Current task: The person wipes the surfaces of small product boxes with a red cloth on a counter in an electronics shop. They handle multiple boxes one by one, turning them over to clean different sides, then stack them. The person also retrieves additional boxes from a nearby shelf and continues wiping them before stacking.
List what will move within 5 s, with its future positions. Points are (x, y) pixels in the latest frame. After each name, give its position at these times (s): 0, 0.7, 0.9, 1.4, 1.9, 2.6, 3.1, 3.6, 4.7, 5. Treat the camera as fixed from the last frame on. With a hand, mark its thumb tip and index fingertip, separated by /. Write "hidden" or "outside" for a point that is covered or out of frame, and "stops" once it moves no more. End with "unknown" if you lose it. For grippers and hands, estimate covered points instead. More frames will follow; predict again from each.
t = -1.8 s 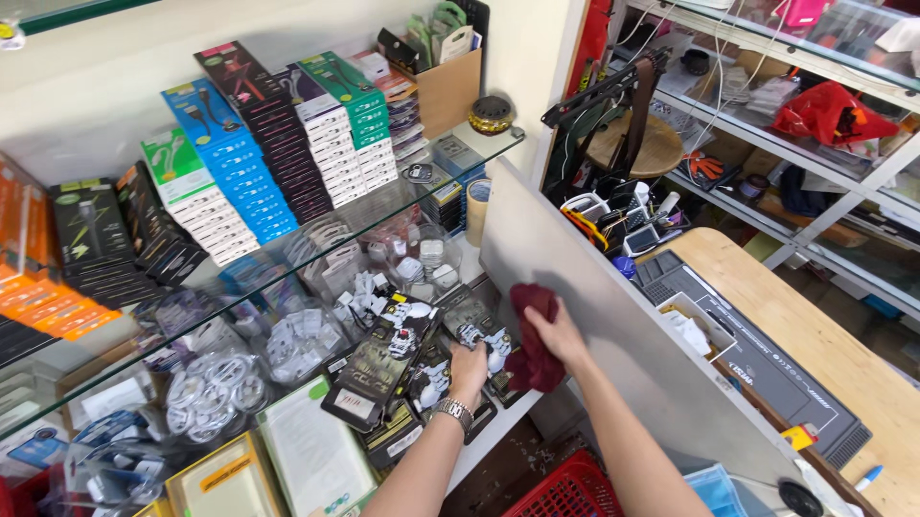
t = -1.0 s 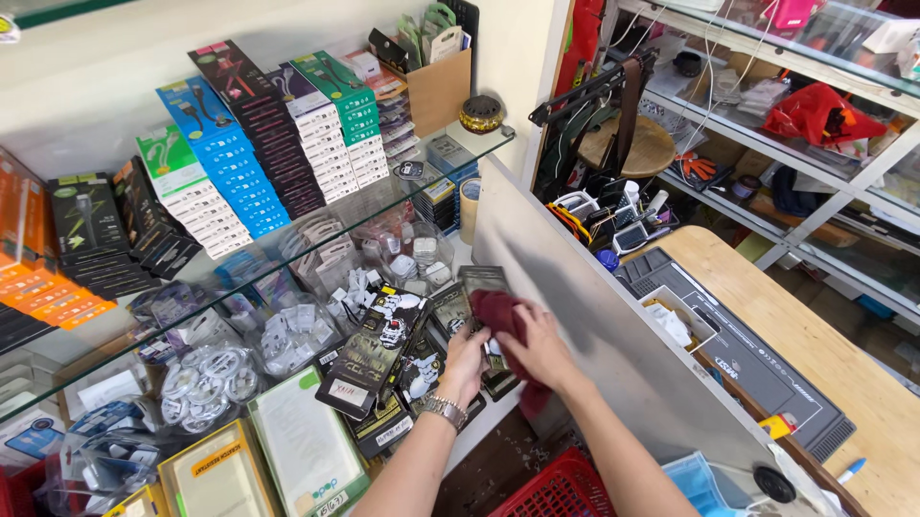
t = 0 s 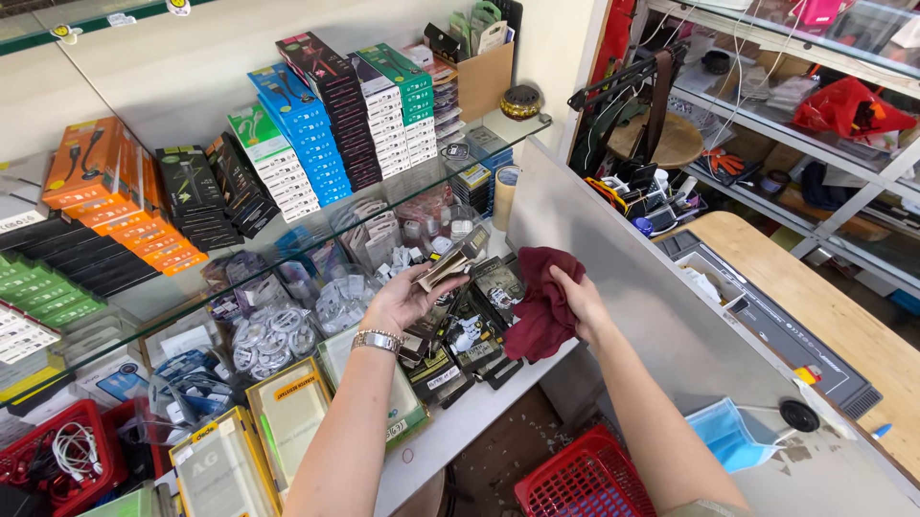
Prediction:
dark red cloth: (543, 303) (574, 280) (562, 289) (558, 313) (543, 298) (543, 295) (581, 315) (549, 323) (549, 309) (553, 308)
gorilla-print screen protector box: (454, 261) (431, 283) (420, 302) (420, 302) (420, 302) (420, 302) (420, 302) hidden hidden hidden
gorilla-print screen protector box: (500, 293) (500, 293) (500, 293) (519, 295) (517, 274) (547, 326) (529, 352) (426, 295) (418, 297) (418, 297)
gorilla-print box labeled X Max: hidden hidden hidden hidden hidden hidden (500, 301) (500, 301) (508, 299) (522, 299)
left hand: (428, 263)/(448, 262) (429, 277)/(419, 259) (506, 294)/(502, 289) (515, 312)/(517, 316) (518, 289)/(513, 293) (524, 300)/(533, 305) (514, 332)/(521, 328) (409, 290)/(402, 279) (510, 314)/(510, 322) (512, 304)/(504, 305)
right hand: (556, 268)/(553, 266) (578, 250)/(582, 244) (557, 268)/(570, 258) (549, 290)/(552, 281) (535, 296)/(541, 282) (539, 301)/(539, 284) (577, 291)/(594, 283) (552, 288)/(558, 280) (534, 291)/(552, 279) (536, 296)/(551, 280)

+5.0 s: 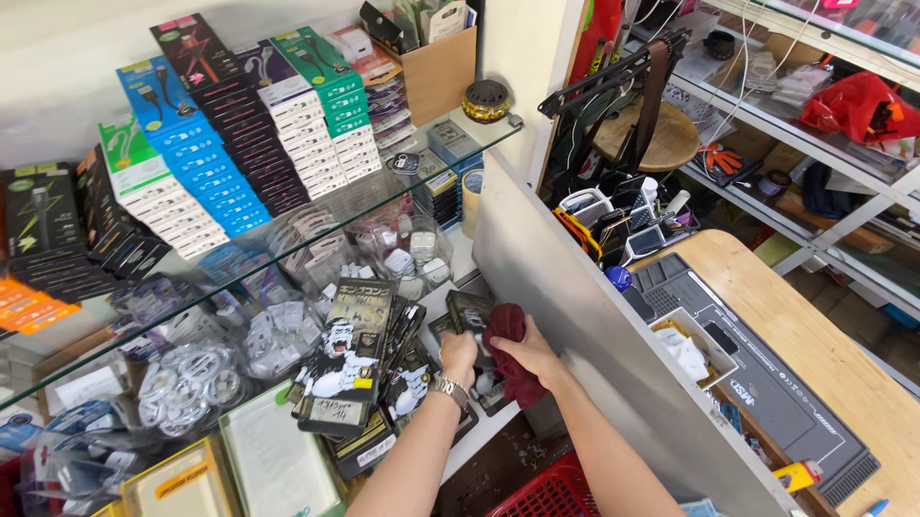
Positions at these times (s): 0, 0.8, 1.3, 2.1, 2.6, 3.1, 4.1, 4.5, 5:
dark red cloth: (512, 353) (546, 337) (462, 343) (530, 358) (509, 372) (519, 424) (523, 382) (527, 366) (509, 347)
gorilla-print box labeled X Max: (476, 342) (490, 449) (455, 474) (468, 427) (466, 390) (466, 393) (475, 357) (364, 340) (346, 360)
left hand: (471, 336)/(462, 334) (465, 440)/(481, 424) (448, 460)/(458, 433) (437, 421)/(447, 401) (474, 364)/(473, 354) (468, 363)/(459, 352) (462, 349)/(465, 340) (355, 316)/(330, 298) (474, 351)/(470, 327)
right hand: (492, 341)/(512, 316) (535, 332)/(562, 306) (459, 356)/(471, 322) (536, 358)/(540, 336) (503, 361)/(477, 354) (497, 378)/(493, 374) (544, 359)/(547, 332) (541, 345)/(541, 327) (509, 325)/(511, 314)

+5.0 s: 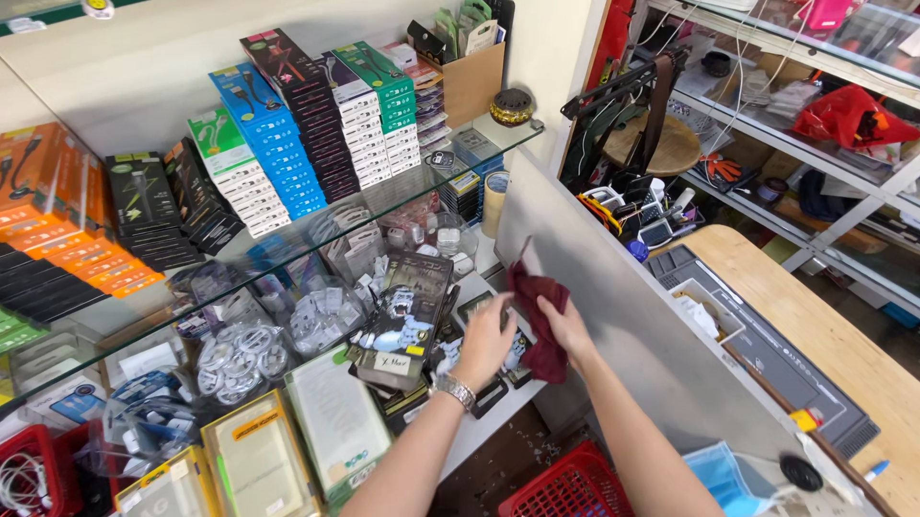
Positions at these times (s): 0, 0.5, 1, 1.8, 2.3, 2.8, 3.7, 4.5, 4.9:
dark red cloth: (540, 320) (530, 341) (519, 305) (481, 302) (478, 317) (495, 329) (495, 337) (536, 306) (549, 283)
gorilla-print box labeled XS/11 Pro: (496, 330) (495, 331) (501, 288) (485, 385) (467, 420) (454, 368) (418, 306) (464, 311) (511, 367)
left hand: (514, 315)/(509, 297) (504, 332)/(469, 349) (505, 310)/(497, 307) (483, 358)/(482, 337) (477, 372)/(469, 358) (452, 323)/(437, 318) (422, 292)/(408, 300) (445, 291)/(457, 295) (499, 329)/(503, 328)
right hand: (541, 299)/(541, 292) (525, 323)/(537, 313) (523, 304)/(525, 293) (480, 311)/(492, 280) (472, 315)/(476, 297) (492, 331)/(486, 321) (502, 333)/(507, 308) (552, 292)/(542, 272) (546, 282)/(533, 274)

